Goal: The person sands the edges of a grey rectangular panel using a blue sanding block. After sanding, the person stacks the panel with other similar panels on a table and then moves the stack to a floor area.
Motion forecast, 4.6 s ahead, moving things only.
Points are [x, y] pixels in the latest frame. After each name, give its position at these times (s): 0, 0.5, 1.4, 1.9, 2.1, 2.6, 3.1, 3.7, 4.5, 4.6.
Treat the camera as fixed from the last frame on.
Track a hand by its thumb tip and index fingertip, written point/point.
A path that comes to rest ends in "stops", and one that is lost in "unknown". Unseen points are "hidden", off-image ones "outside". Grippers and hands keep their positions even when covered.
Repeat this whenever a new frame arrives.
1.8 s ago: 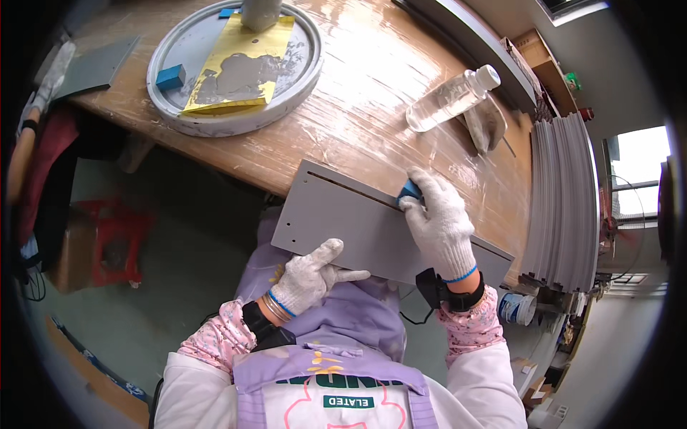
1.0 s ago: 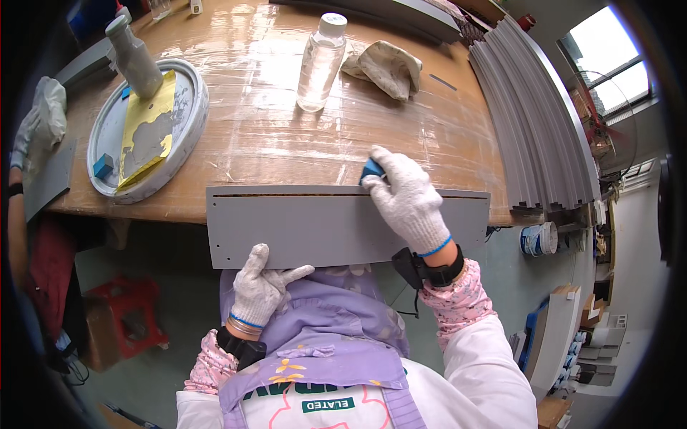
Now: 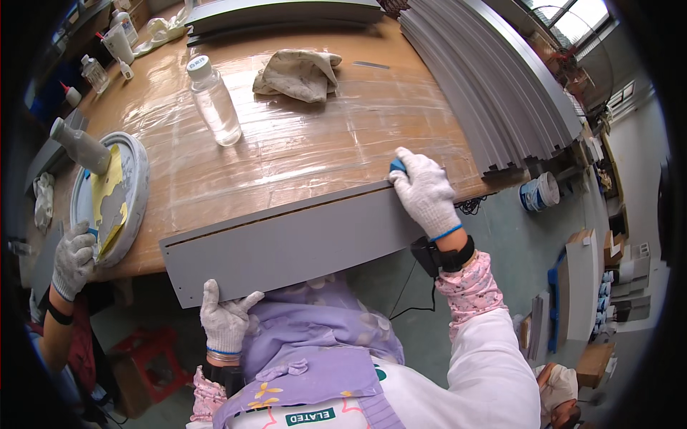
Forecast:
grey rectangular panel: [308, 240] [315, 238] [313, 235] [313, 235] [313, 234] [308, 237] [314, 236] [313, 230] stops
blue sanding block: [397, 166] [445, 152] [430, 159] [447, 154] [430, 160] [402, 163] [375, 167] [448, 167] [457, 222] [457, 229]
left hand: [206, 281]/[218, 274] [202, 283]/[214, 273] [202, 281]/[213, 272] [199, 282]/[211, 272] [199, 282]/[212, 272] [200, 283]/[211, 274] [198, 283]/[211, 273] [194, 280]/[206, 270] stops
right hand: [395, 170]/[401, 152] [444, 156]/[450, 141] [430, 163]/[435, 147] [446, 157]/[451, 142] [430, 161]/[434, 145] [401, 165]/[406, 148] [377, 173]/[378, 152] [447, 167]/[450, 154] [459, 219]/[462, 202] [460, 227]/[463, 210]

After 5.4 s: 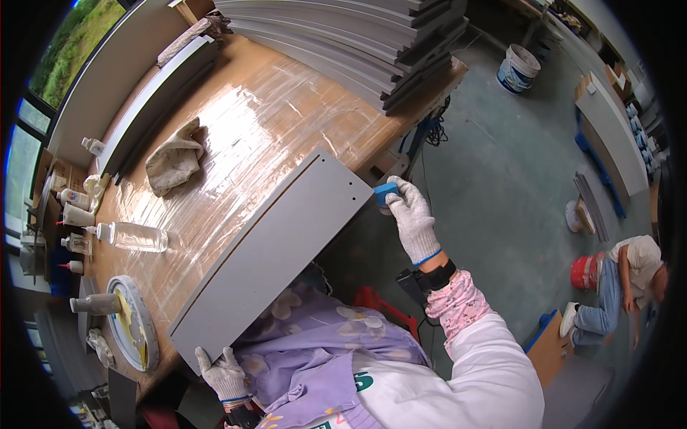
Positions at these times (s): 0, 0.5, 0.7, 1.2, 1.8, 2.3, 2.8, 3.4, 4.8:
grey rectangular panel: [269, 261] [265, 258] [267, 255] [289, 287] [278, 308] [275, 307] [274, 306] [260, 277] [257, 261]
blue sanding block: [386, 194] [396, 184] [394, 184] [406, 197] [368, 200] [366, 195] [358, 196] [348, 169] [360, 219]
right hand: [391, 195]/[389, 180] [408, 186]/[400, 178] [410, 184]/[406, 181] [422, 195]/[404, 180] [378, 199]/[363, 173] [375, 198]/[357, 170] [365, 193]/[352, 166] [346, 173]/[344, 148] [366, 222]/[370, 196]

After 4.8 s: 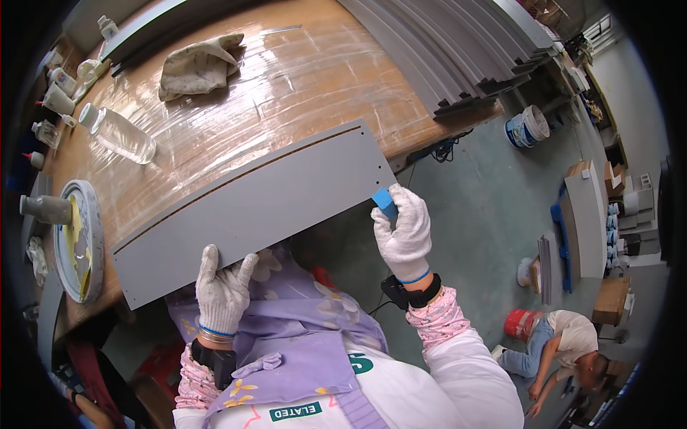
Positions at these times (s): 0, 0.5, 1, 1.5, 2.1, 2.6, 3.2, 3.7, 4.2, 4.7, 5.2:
grey rectangular panel: [255, 208] [256, 202] [256, 196] [238, 204] [215, 218] [211, 220] [209, 214] [215, 213] [216, 209] [216, 209] [211, 214]
blue sanding block: [384, 202] [322, 224] [287, 236] [252, 252] [279, 236] [235, 259] [201, 280] [166, 301] [157, 310] [167, 304] [202, 279]
left hand: [207, 247]/[220, 237] [203, 247]/[221, 236] [222, 235]/[244, 229] [175, 265]/[195, 256] [127, 297]/[145, 284] [126, 295]/[149, 280] stops
right hand: [386, 207]/[405, 184] [323, 233]/[333, 207] [296, 241]/[299, 216] [264, 256]/[258, 233] [281, 243]/[270, 224] [245, 265]/[216, 252] [216, 285]/[182, 275] [182, 305]/[149, 294] [172, 310]/[141, 301] [183, 307]/[150, 296] [218, 280]/[187, 272]

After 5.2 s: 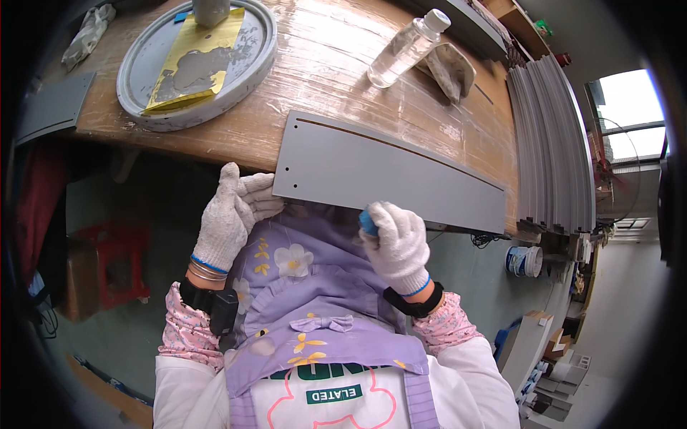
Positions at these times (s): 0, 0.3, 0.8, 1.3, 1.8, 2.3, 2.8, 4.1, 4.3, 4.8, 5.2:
grey rectangular panel: [393, 175] [401, 180] [417, 185] [427, 188] [404, 182] [402, 181] [441, 174] [372, 188] [381, 172] [404, 196] [400, 192]
blue sanding block: [368, 221] [388, 226] [469, 234] [505, 242] [487, 252] [472, 248] [480, 222] [316, 176] [261, 203] [272, 173] [280, 143]
left hand: [227, 164]/[273, 178] [245, 171]/[268, 173] [258, 178]/[257, 168] [250, 177]/[251, 169] [224, 170]/[216, 133] [270, 164]/[298, 132] [313, 134]/[315, 129] [224, 203]/[304, 181] [226, 204]/[307, 179] stops
right hand: [371, 231]/[375, 207] [384, 234]/[402, 211] [458, 237]/[479, 227] [500, 240]/[516, 238] [495, 256]/[493, 248] [484, 250]/[473, 237] [492, 232]/[480, 211] [331, 188]/[312, 155] [279, 208]/[243, 184] [288, 173]/[249, 155] [296, 148]/[258, 130]

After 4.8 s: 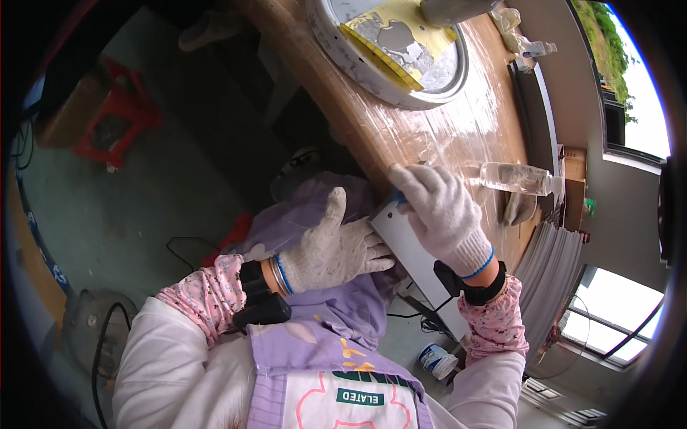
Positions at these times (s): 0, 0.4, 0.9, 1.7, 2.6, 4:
grey rectangular panel: [440, 270] [439, 265] [440, 257] [451, 275] [451, 267] [419, 261]
blue sanding block: [399, 196] [420, 177] [447, 146] [377, 215] [437, 170] [450, 200]
left hand: [333, 182]/[403, 217] [334, 183]/[402, 219] [335, 184]/[405, 220] [338, 186]/[413, 222] [350, 187]/[408, 220] [388, 212]/[388, 218]
right hand: [408, 205]/[396, 166] [425, 190]/[415, 152] [452, 160]/[447, 127] [390, 222]/[354, 188] [443, 181]/[438, 143] [447, 209]/[457, 187]

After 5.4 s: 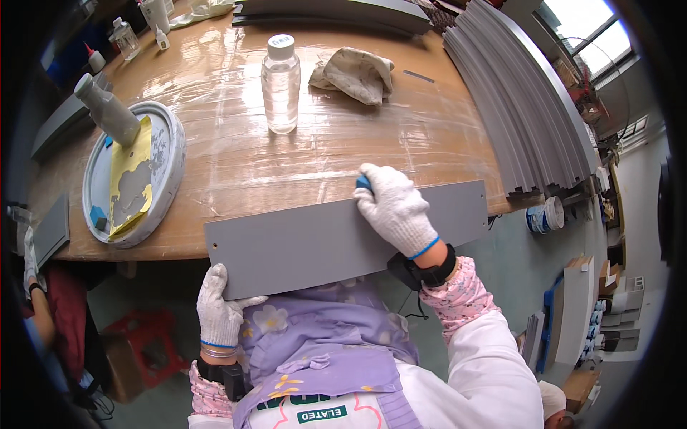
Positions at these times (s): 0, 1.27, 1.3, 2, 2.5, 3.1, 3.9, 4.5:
grey rectangular panel: [346, 239] [352, 234] [353, 234] [347, 234] [344, 230] [339, 226] [333, 215] [332, 210]
blue sanding block: [363, 183] [467, 168] [473, 167] [410, 173] [478, 166] [480, 177] [487, 235] [483, 235]
left hand: [216, 268]/[227, 261] [202, 268]/[212, 261] [202, 268]/[212, 262] [196, 267]/[204, 261] [192, 267]/[201, 260] [190, 263]/[198, 257] [186, 263]/[190, 254] [185, 260]/[190, 253]
right hand: [361, 189]/[367, 176] [456, 172]/[460, 160] [470, 169]/[475, 159] [416, 182]/[416, 166] [477, 169]/[480, 158] [482, 178]/[484, 167] [482, 238]/[498, 227] [487, 237]/[488, 225]

